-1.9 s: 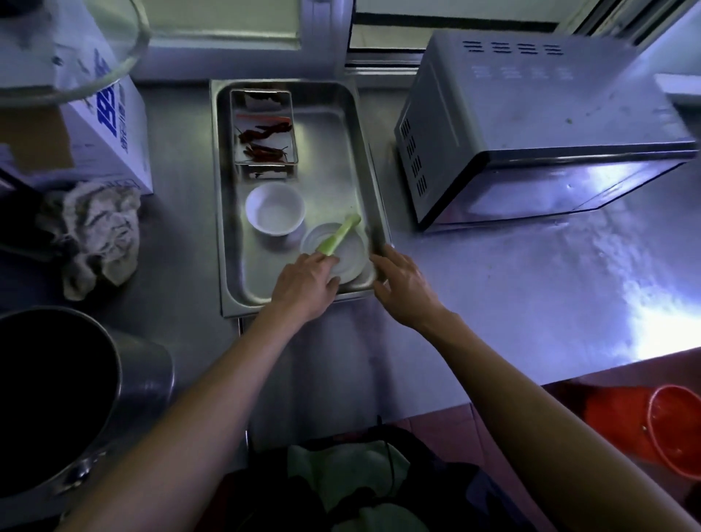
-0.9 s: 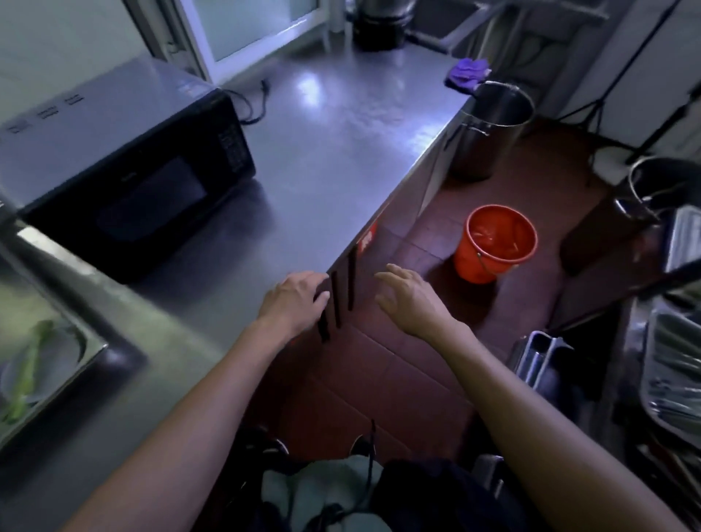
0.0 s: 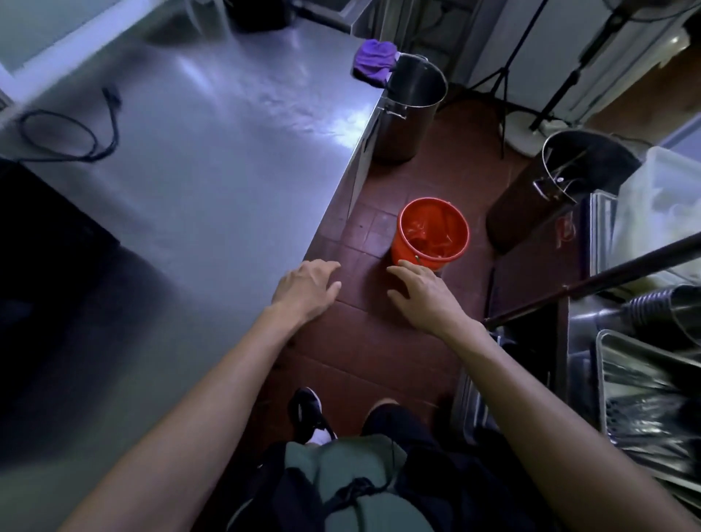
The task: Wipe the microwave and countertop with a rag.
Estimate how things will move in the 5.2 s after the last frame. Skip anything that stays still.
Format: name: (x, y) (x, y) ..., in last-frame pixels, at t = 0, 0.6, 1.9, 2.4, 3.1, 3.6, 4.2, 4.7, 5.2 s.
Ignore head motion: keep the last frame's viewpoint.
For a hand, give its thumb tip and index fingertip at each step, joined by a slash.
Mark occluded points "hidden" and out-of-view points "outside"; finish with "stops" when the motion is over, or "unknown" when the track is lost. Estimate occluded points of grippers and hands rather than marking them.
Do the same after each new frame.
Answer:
purple rag: (375, 60) (375, 60) (375, 60) (375, 60) (362, 73) (314, 97) (266, 162) (200, 198) (3, 175)
left hand: (339, 281)/(337, 262) (402, 194)/(399, 179) (365, 93)/(360, 87) (370, 63)/(360, 53) (357, 80)/(348, 73) (313, 106)/(300, 95) (275, 186)/(252, 170) (217, 229)/(180, 216) (20, 220)/outside
right hand: (392, 293)/(391, 267) (447, 210)/(446, 190) (407, 99)/(402, 80) (391, 62)/(380, 42) (372, 76)/(361, 65) (327, 101)/(311, 89) (292, 170)/(255, 149) (230, 200)/(183, 178) (59, 181)/outside

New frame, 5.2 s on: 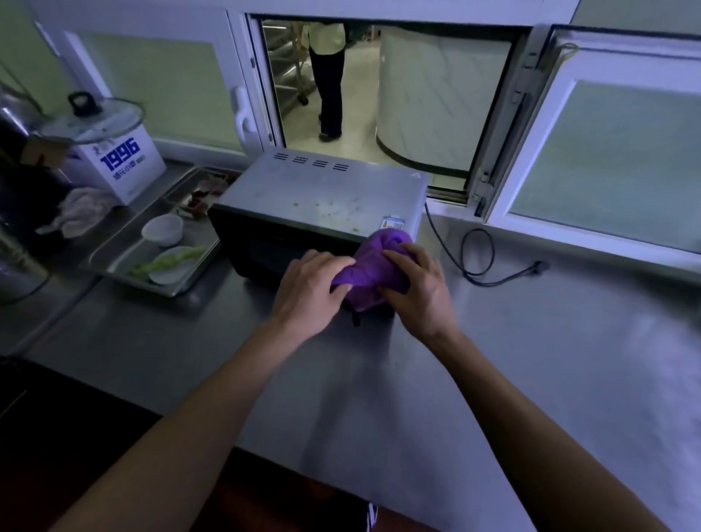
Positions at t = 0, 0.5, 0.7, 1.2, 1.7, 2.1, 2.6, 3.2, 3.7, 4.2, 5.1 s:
purple rag: (376, 268) (371, 220) (368, 219) (330, 207) (255, 192) (254, 182) (318, 195) (386, 215) (390, 188) (347, 176) (248, 177)
left hand: (346, 286)/(348, 260) (337, 218)/(340, 207) (324, 219)/(326, 208) (276, 211)/(278, 201) (203, 196)/(210, 188) (203, 201)/(211, 191) (249, 202)/(257, 193) (333, 210)/(338, 201) (333, 188)/(339, 179) (287, 180)/(292, 173) (201, 183)/(209, 174)
right hand: (386, 293)/(389, 255) (371, 228)/(381, 201) (352, 224)/(368, 201) (311, 213)/(328, 193) (232, 198)/(255, 180) (231, 183)/(255, 167) (298, 197)/(323, 181) (366, 212)/(392, 198) (372, 184)/(395, 171) (324, 173)/(349, 160) (224, 185)/(244, 167)

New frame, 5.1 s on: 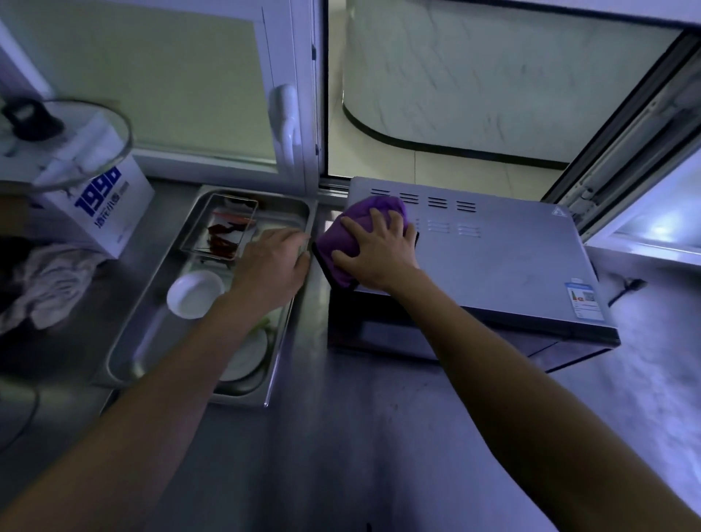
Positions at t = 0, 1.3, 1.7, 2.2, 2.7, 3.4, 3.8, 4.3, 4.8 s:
purple rag: (363, 236) (597, 321) (590, 343) (469, 339) (384, 327) (434, 347) (476, 347) (432, 350) (378, 341)
left hand: (303, 255)/(304, 237) (531, 321)/(526, 304) (515, 335)/(526, 310) (398, 312)/(415, 296) (339, 303)/(359, 293) (411, 318)/(423, 314) (447, 317)/(454, 317) (410, 308)/(422, 309) (392, 307)/(411, 297)
right hand: (334, 253)/(345, 218) (583, 326)/(610, 302) (568, 339)/(613, 342) (438, 329)/(460, 338) (349, 322)/(355, 321) (402, 364)/(432, 344) (446, 371)/(505, 348) (404, 347)/(448, 329) (336, 323)/(381, 317)

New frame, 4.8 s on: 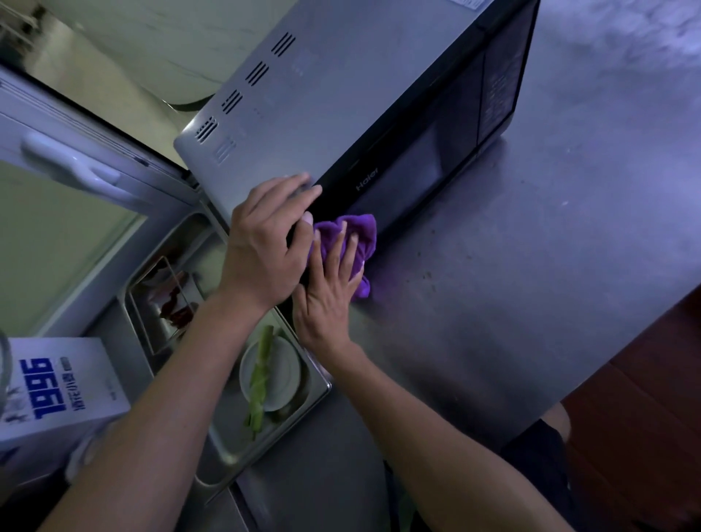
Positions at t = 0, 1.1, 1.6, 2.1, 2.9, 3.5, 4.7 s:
purple rag: (343, 248) (478, 139) (358, 250) (358, 310) (395, 318) (392, 289) (376, 287)
left hand: (304, 211)/(313, 182) (449, 105)/(445, 79) (306, 256)/(302, 226) (292, 314)/(286, 285) (398, 360)/(374, 330) (395, 319)/(374, 288) (376, 313)/(358, 286)
right hand: (295, 275)/(320, 228) (466, 136)/(497, 120) (340, 262)/(368, 233) (363, 298)/(359, 271) (418, 337)/(401, 300) (413, 289)/(390, 267) (397, 296)/(376, 269)

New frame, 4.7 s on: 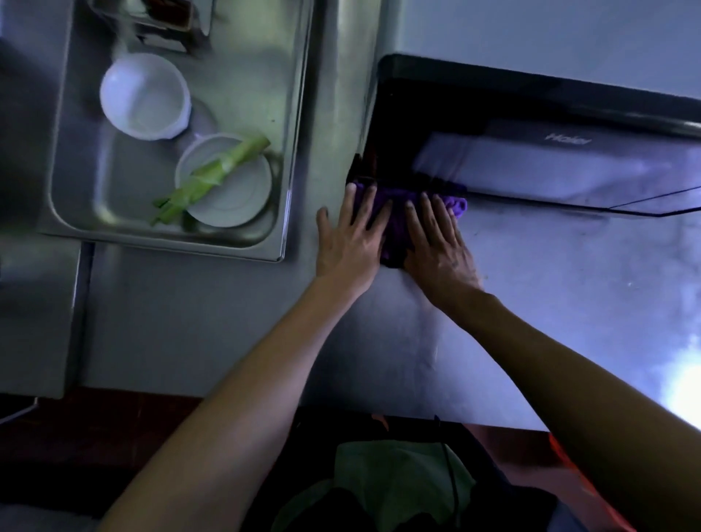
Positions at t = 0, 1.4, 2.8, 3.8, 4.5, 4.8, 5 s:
purple rag: (399, 219) (609, 242) (524, 387) (559, 237) (472, 301) (425, 364) (410, 381)
left hand: (374, 238)/(384, 200) (579, 254)/(594, 224) (488, 412)/(510, 382) (522, 248)/(536, 219) (447, 328)/(452, 297) (399, 394)/(407, 362) (386, 415)/(392, 380)
right hand: (408, 246)/(417, 206) (620, 274)/(628, 238) (521, 438)/(534, 407) (561, 253)/(563, 224) (485, 332)/(483, 299) (437, 406)/(434, 370) (423, 423)/(420, 388)

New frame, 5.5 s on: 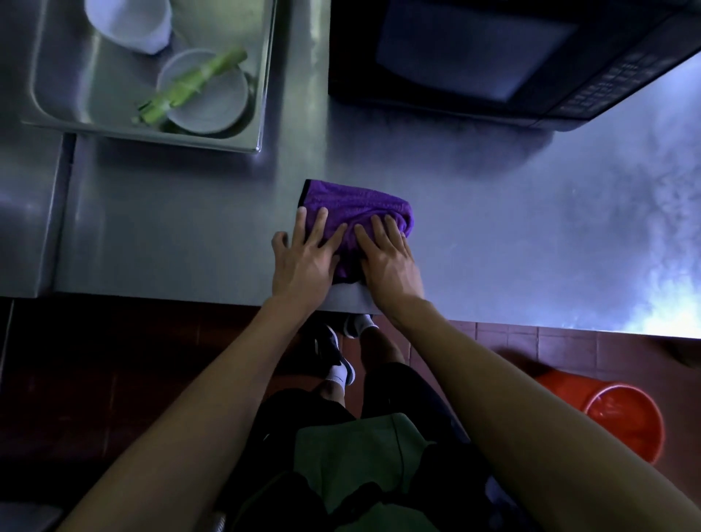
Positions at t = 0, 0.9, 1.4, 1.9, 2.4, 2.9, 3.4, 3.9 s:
purple rag: (354, 223) (356, 125) (336, 171) (331, 279) (387, 302) (589, 351) outside outside
left hand: (334, 253)/(338, 224) (329, 142)/(340, 119) (316, 203)/(321, 178) (306, 307)/(312, 291) (354, 328)/(367, 313) (548, 348)/(570, 332) outside outside
right hand: (365, 255)/(362, 225) (365, 146)/(363, 117) (344, 201)/(340, 172) (348, 325)/(342, 292) (398, 343)/(396, 313) (598, 383)/(602, 348) outside outside

